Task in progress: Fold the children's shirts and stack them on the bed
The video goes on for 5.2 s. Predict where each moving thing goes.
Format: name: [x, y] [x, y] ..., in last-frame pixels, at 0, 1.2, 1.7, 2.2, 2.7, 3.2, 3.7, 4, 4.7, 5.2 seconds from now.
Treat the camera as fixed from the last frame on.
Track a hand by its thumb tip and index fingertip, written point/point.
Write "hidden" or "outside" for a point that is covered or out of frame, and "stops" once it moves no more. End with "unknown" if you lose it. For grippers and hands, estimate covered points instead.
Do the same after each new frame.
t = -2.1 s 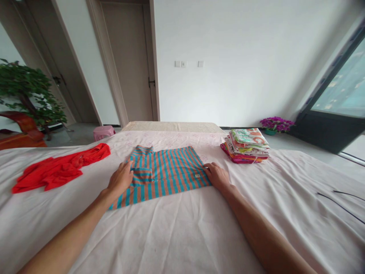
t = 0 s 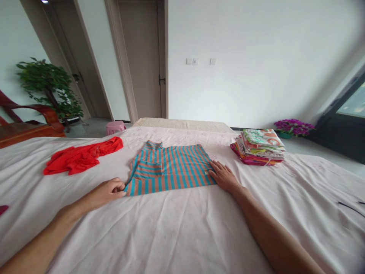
left hand: [124, 193]/[120, 194] [160, 169]/[159, 160] [150, 151]/[147, 147] [153, 147]/[153, 148] [154, 168]/[151, 166] [144, 171]/[145, 169] [149, 160]/[148, 158] [148, 158]/[149, 156] [144, 173]/[144, 171] [141, 173]/[146, 171]
right hand: [210, 171]/[210, 163] [199, 170]/[197, 160] [200, 166]/[200, 157] [200, 165]/[200, 157] [201, 165]/[199, 159] [208, 157]/[202, 148] [202, 148]/[198, 148] [207, 144]/[202, 142] [212, 163]/[207, 162] [212, 163]/[207, 162]

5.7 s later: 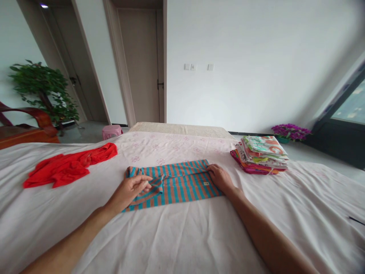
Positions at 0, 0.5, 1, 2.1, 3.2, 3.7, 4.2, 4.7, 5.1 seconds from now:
left hand: [147, 181]/[151, 180] [133, 169]/[131, 164] [152, 185]/[151, 178] [146, 181]/[146, 187] [158, 179]/[162, 180] [163, 179]/[162, 185] unknown
right hand: [212, 172]/[206, 171] [211, 172]/[207, 171] [212, 173]/[208, 172] [214, 174]/[209, 173] [213, 173]/[209, 172] [216, 175]/[211, 174] [216, 166]/[213, 164] [206, 162]/[207, 162] [209, 163]/[212, 163]

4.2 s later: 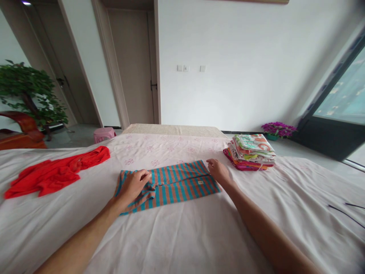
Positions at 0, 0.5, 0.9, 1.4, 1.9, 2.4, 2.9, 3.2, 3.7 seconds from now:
right hand: [210, 164]/[207, 163] [200, 161]/[201, 161] [203, 161]/[206, 162] [162, 181]/[164, 169] [194, 171]/[198, 163] [195, 171]/[199, 163] [195, 171]/[198, 164] [203, 169]/[200, 164] [207, 171]/[202, 170]

